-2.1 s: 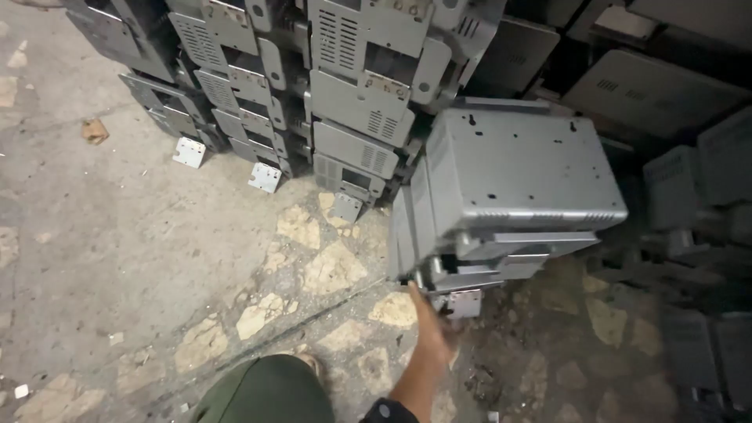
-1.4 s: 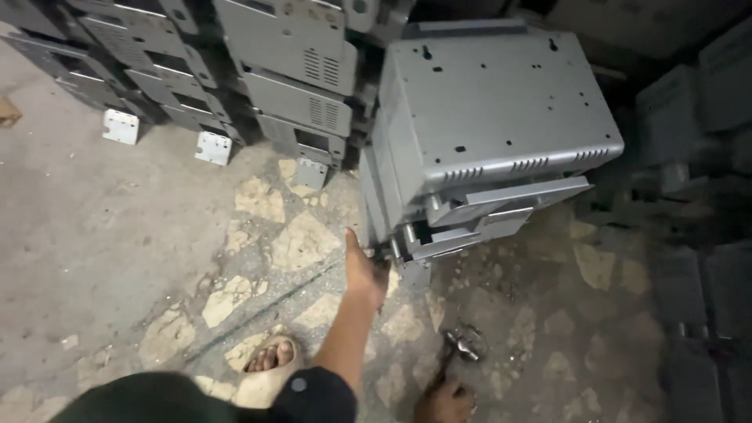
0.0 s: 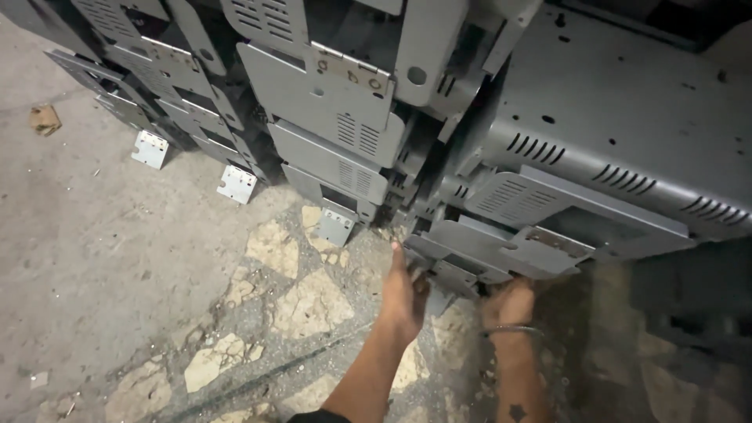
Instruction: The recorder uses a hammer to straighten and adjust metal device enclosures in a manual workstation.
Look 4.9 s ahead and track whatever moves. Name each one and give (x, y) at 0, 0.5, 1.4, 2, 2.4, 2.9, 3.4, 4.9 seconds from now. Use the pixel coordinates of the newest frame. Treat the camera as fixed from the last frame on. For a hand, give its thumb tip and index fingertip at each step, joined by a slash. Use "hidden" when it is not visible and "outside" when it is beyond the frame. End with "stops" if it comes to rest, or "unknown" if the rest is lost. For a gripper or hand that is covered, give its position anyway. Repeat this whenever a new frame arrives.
short stack of gray metal enclosures: (564, 176) (565, 174) (615, 161) (566, 383) stops
left hand: (394, 235)/(406, 247) (394, 238)/(417, 256) (449, 198)/(500, 181) outside outside outside outside outside
right hand: (506, 291)/(507, 291) (524, 270)/(516, 266) outside/(708, 161) outside outside outside unknown

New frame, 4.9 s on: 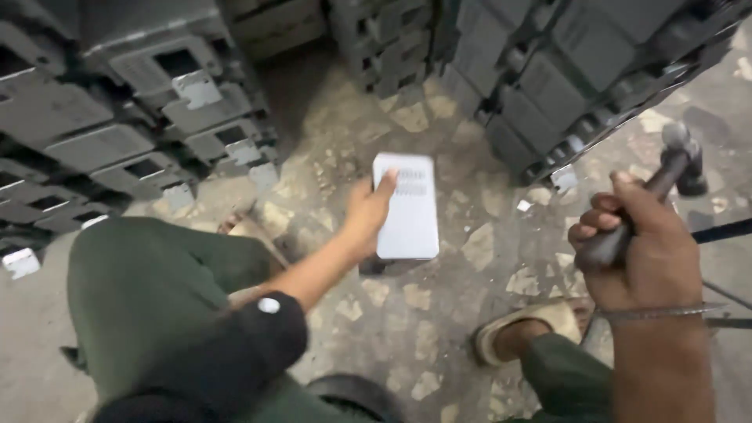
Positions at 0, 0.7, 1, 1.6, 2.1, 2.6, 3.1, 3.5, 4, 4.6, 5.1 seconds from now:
hammer with dark handle: (650, 197) (452, 274) (448, 265) (449, 276) (473, 275) (468, 278) (434, 285) (434, 286) (461, 265) (435, 288) (464, 239)
gray vented metal enclosure: (404, 209) (388, 226) (400, 235) (384, 238) (382, 238) (383, 238) (378, 234) (379, 234) (380, 233) (379, 236) (399, 247)
left hand: (392, 176)/(399, 187) (376, 203)/(372, 217) (392, 219)/(364, 212) (421, 273)/(393, 214) (420, 271)/(391, 215) (421, 268)/(391, 214) (419, 266)/(390, 214) (420, 264)/(389, 214) (422, 265)/(390, 214) (414, 280)/(393, 216) (388, 295)/(415, 246)
right hand: (622, 184)/(623, 177) (465, 273)/(453, 286) (455, 273)/(438, 274) (454, 290)/(457, 285) (468, 290)/(473, 283) (463, 289)/(471, 283) (431, 300)/(434, 294) (432, 300)/(437, 294) (459, 283)/(467, 275) (435, 303)/(440, 296) (465, 251)/(474, 241)

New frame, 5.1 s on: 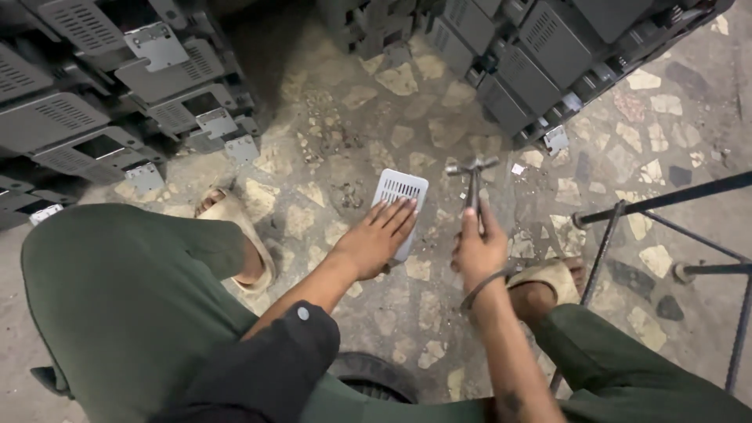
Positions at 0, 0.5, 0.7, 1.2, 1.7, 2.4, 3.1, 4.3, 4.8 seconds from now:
hammer with dark handle: (474, 197) (473, 189) (476, 191) (448, 204) (460, 232) (456, 227) (423, 219) (463, 233) (452, 224)
gray vented metal enclosure: (396, 215) (395, 215) (394, 214) (389, 215) (404, 212) (397, 219) (360, 189) (375, 190) (373, 192)
left hand: (388, 266)/(414, 212) (402, 271)/(416, 211) (400, 270)/(413, 212) (402, 270)/(413, 211) (388, 280)/(366, 199) (405, 204)/(400, 206) (354, 164)/(342, 179) (367, 187)/(368, 203) (366, 189)/(368, 207)
right hand: (471, 212)/(477, 202) (476, 195)/(482, 188) (476, 201)/(480, 192) (454, 213)/(458, 203) (460, 235)/(464, 232) (460, 233)/(462, 227) (427, 232)/(429, 222) (449, 247)/(456, 250) (442, 246)/(451, 245)

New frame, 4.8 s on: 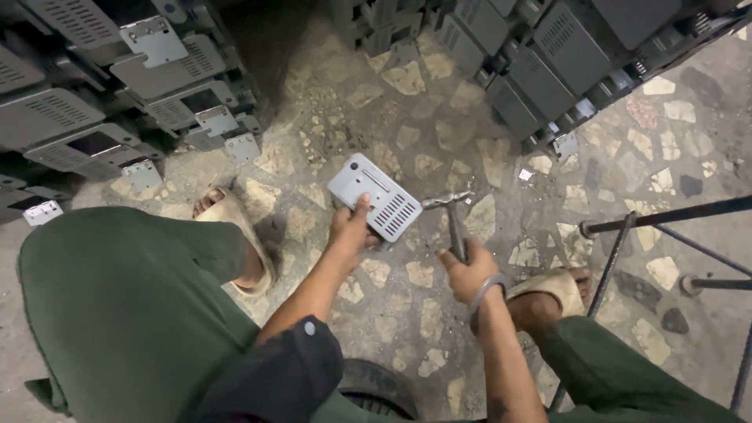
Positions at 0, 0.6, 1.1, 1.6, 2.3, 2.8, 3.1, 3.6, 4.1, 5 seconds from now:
hammer with dark handle: (455, 231) (480, 226) (492, 218) (478, 249) (469, 225) (470, 222) (492, 193) (479, 202) (455, 217) (455, 201)
gray vented metal enclosure: (375, 197) (376, 199) (376, 201) (377, 201) (377, 202) (392, 223) (395, 225) stops
left hand: (368, 194)/(370, 212) (368, 191)/(374, 208) (371, 195)/(373, 211) (370, 196)/(373, 212) (368, 197)/(372, 214) (376, 206)/(376, 225) (380, 208)/(374, 228) (380, 208)/(374, 230) stops
right hand: (445, 253)/(453, 253) (460, 242)/(465, 247) (470, 238)/(487, 237) (447, 257)/(456, 264) (455, 250)/(469, 243) (457, 242)/(473, 237) (481, 205)/(495, 196) (461, 217)/(478, 206) (445, 234)/(462, 219) (445, 232)/(456, 199)

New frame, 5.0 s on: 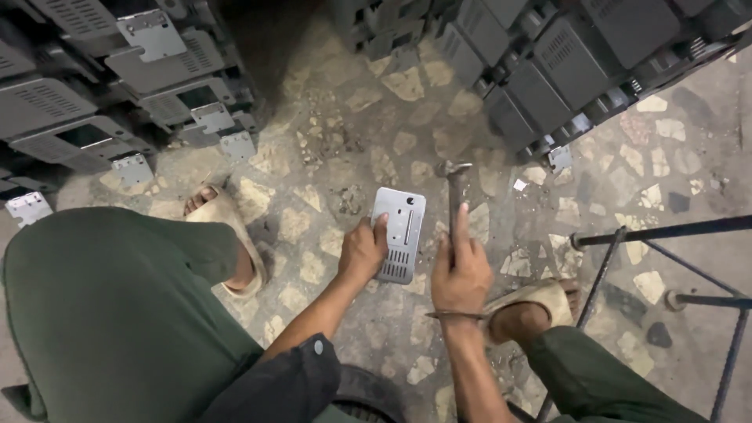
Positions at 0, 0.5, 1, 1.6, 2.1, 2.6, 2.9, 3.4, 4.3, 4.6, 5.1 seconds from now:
hammer with dark handle: (456, 211) (462, 213) (486, 208) (464, 207) (460, 237) (445, 259) (463, 250) (432, 246) (436, 202) (434, 211) (480, 240)
gray vented metal enclosure: (397, 235) (399, 235) (399, 235) (398, 233) (404, 235) (399, 238) (402, 250) (375, 237) (380, 234) (376, 235) (376, 215)
left hand: (384, 218)/(376, 236) (385, 217)/(377, 236) (384, 216)/(377, 235) (386, 217)/(377, 237) (383, 215)/(381, 230) (401, 287)/(388, 284) (422, 226)/(415, 234) (364, 182)/(368, 193) (379, 204)/(367, 221) (379, 201)/(368, 214) (374, 193)/(365, 205)
right hand: (445, 242)/(457, 209) (449, 243)/(467, 211) (479, 224)/(491, 207) (469, 222)/(475, 210) (455, 249)/(464, 238) (444, 269)/(449, 263) (463, 259)/(467, 251) (436, 259)/(437, 250) (436, 217)/(443, 199) (444, 219)/(456, 198) (459, 266)/(467, 245)

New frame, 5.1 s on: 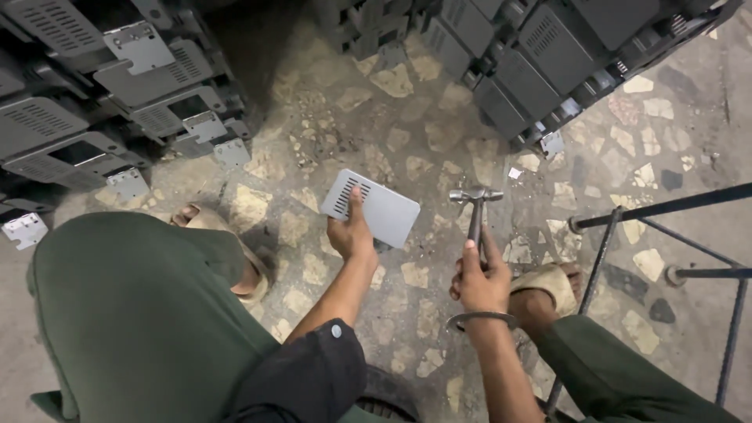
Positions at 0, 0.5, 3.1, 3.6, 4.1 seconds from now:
hammer with dark handle: (475, 226) (469, 213) hidden hidden (463, 260)
gray vented metal enclosure: (371, 210) (370, 210) outside outside (348, 164)
left hand: (367, 188)/(360, 201) (361, 187)/(351, 201) outside outside (300, 180)/(286, 174)
right hand: (456, 252)/(463, 232) (460, 235)/(470, 218) unknown

